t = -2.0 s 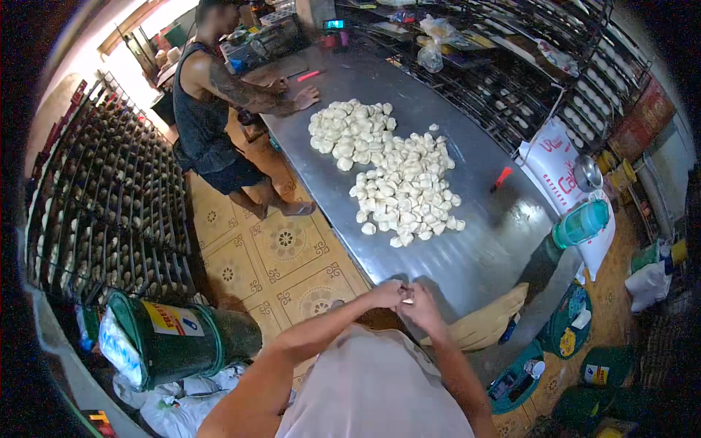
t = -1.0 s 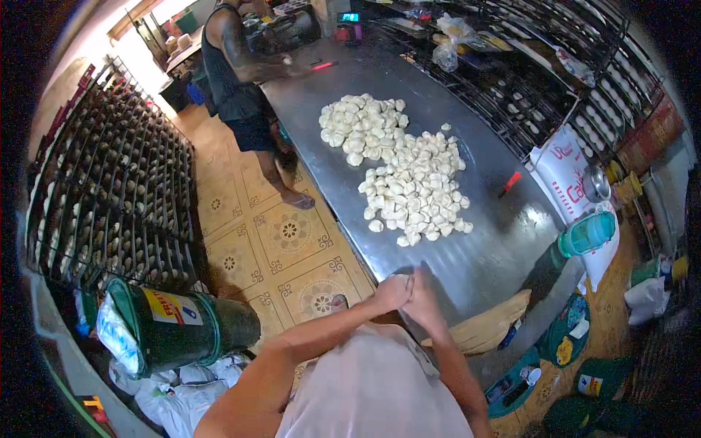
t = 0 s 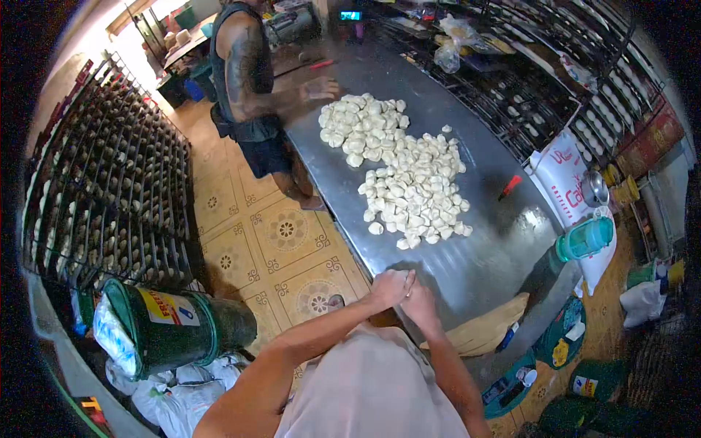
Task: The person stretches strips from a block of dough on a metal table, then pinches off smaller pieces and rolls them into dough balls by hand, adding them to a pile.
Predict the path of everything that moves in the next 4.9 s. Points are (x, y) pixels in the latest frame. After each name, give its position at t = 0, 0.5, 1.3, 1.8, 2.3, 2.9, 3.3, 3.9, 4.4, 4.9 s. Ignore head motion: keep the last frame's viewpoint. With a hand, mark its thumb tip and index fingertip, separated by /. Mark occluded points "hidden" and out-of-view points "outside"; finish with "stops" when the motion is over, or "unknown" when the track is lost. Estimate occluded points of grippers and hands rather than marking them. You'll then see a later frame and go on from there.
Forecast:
long dough strip: (483, 323) (483, 323) (483, 323) (483, 323) (483, 323) (483, 323) (483, 323) (483, 323) (475, 320) (463, 330)
short dough strip: (407, 291) (436, 279) (394, 285) (408, 312) (442, 299) (445, 309) hidden hidden hidden hidden
left hand: (415, 276)/(406, 283) (426, 257)/(420, 242) (402, 265)/(395, 270) (391, 268)/(397, 260) outside (508, 433)/(530, 409) (364, 301)/(361, 296) (442, 294)/(442, 289) (523, 304)/(526, 293) (482, 308)/(480, 298)
right hand: (401, 290)/(409, 279) (417, 288)/(423, 281) (386, 286)/(391, 287) (405, 303)/(406, 313) (435, 295)/(436, 302) (441, 311)/(445, 314) (441, 316)/(442, 318) (454, 337)/(460, 334) (518, 324)/(520, 320) (502, 314)/(510, 308)

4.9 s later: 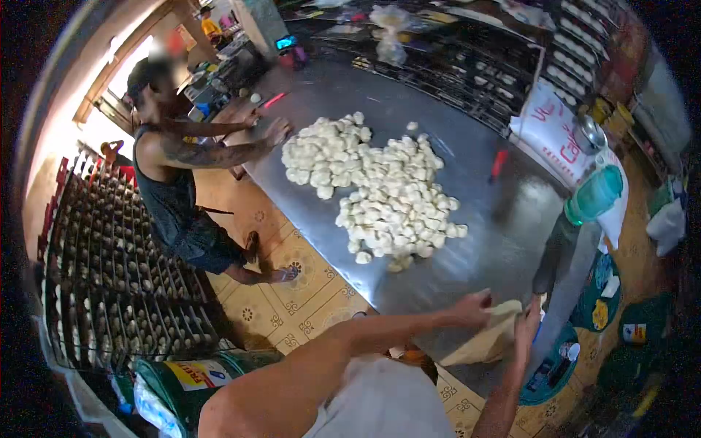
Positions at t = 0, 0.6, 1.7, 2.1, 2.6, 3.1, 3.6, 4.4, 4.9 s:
long dough strip: (485, 334) (430, 315) (477, 316) (480, 318) (478, 316) (483, 320) stops
left hand: (495, 314)/(491, 301) (361, 292)/(363, 276) (412, 273)/(405, 283) (420, 243)/(415, 226) (412, 280)/(403, 287) (424, 244)/(417, 234) (423, 275)/(412, 282) (426, 276)/(417, 283) (431, 273)/(429, 263)
right hand: (522, 308)/(530, 297) (458, 346)/(471, 334) (402, 295)/(409, 286) (407, 284)/(413, 269) (399, 291)/(408, 281) (424, 273)/(430, 264) (414, 287)/(421, 285) (419, 287)/(423, 282) (428, 283)/(428, 280)

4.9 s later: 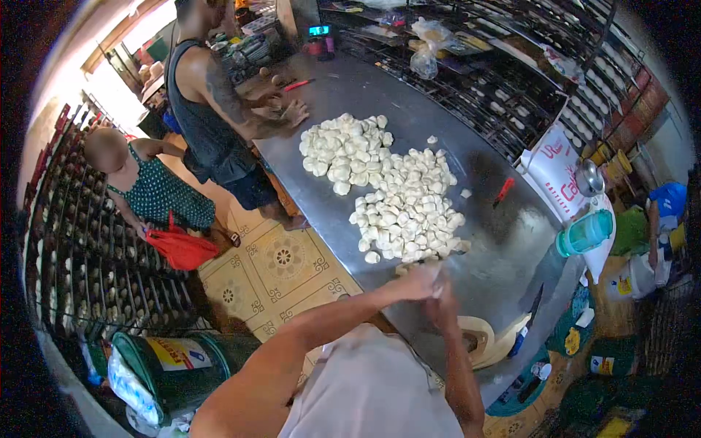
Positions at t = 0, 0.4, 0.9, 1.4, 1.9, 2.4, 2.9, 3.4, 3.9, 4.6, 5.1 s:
long dough strip: (480, 327) (480, 327) (480, 331) (480, 328) (471, 331) (475, 331) (473, 330) (468, 330) (467, 329) (464, 327) (458, 327)
left hand: (442, 279)/(440, 271) (438, 282)/(428, 285) (432, 296)/(438, 282) (447, 262)/(439, 263) (431, 297)/(426, 296) (451, 268)/(452, 253) (446, 280)/(437, 282) (441, 291)/(434, 290) (454, 251)/(448, 242) (448, 265)/(440, 265) (432, 297)/(431, 292)
right hand: (435, 289)/(434, 286) (426, 297)/(431, 291) (428, 299)/(434, 289) (427, 303)/(432, 293) (422, 298)/(430, 289) (440, 286)/(448, 281) (436, 296)/(442, 291) (434, 297)/(442, 289) (439, 293)/(446, 285) (432, 298)/(437, 286) (427, 299)/(430, 289)

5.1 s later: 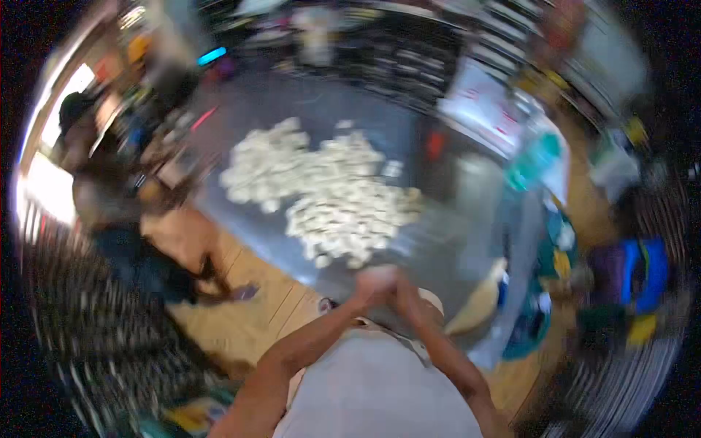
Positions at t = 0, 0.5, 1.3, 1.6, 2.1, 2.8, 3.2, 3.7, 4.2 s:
long dough strip: (430, 300) (435, 306) (436, 303) (387, 280) (399, 282) (398, 278) (406, 261) (398, 273) (405, 279)
left hand: (393, 281)/(391, 276) (418, 253)/(414, 241) (397, 235)/(389, 229) (375, 271)/(367, 267) (397, 242)/(390, 243) (396, 262)/(387, 269) (391, 232)/(381, 220) (398, 266)/(390, 275) (399, 225)/(393, 229)
right hand: (387, 286)/(387, 275) (402, 259)/(407, 252) (397, 276)/(404, 262) (390, 281)/(396, 269) (385, 288)/(390, 281) (385, 279)/(389, 269) (395, 270)/(402, 254) (384, 282)/(388, 276) (392, 279)/(398, 275)

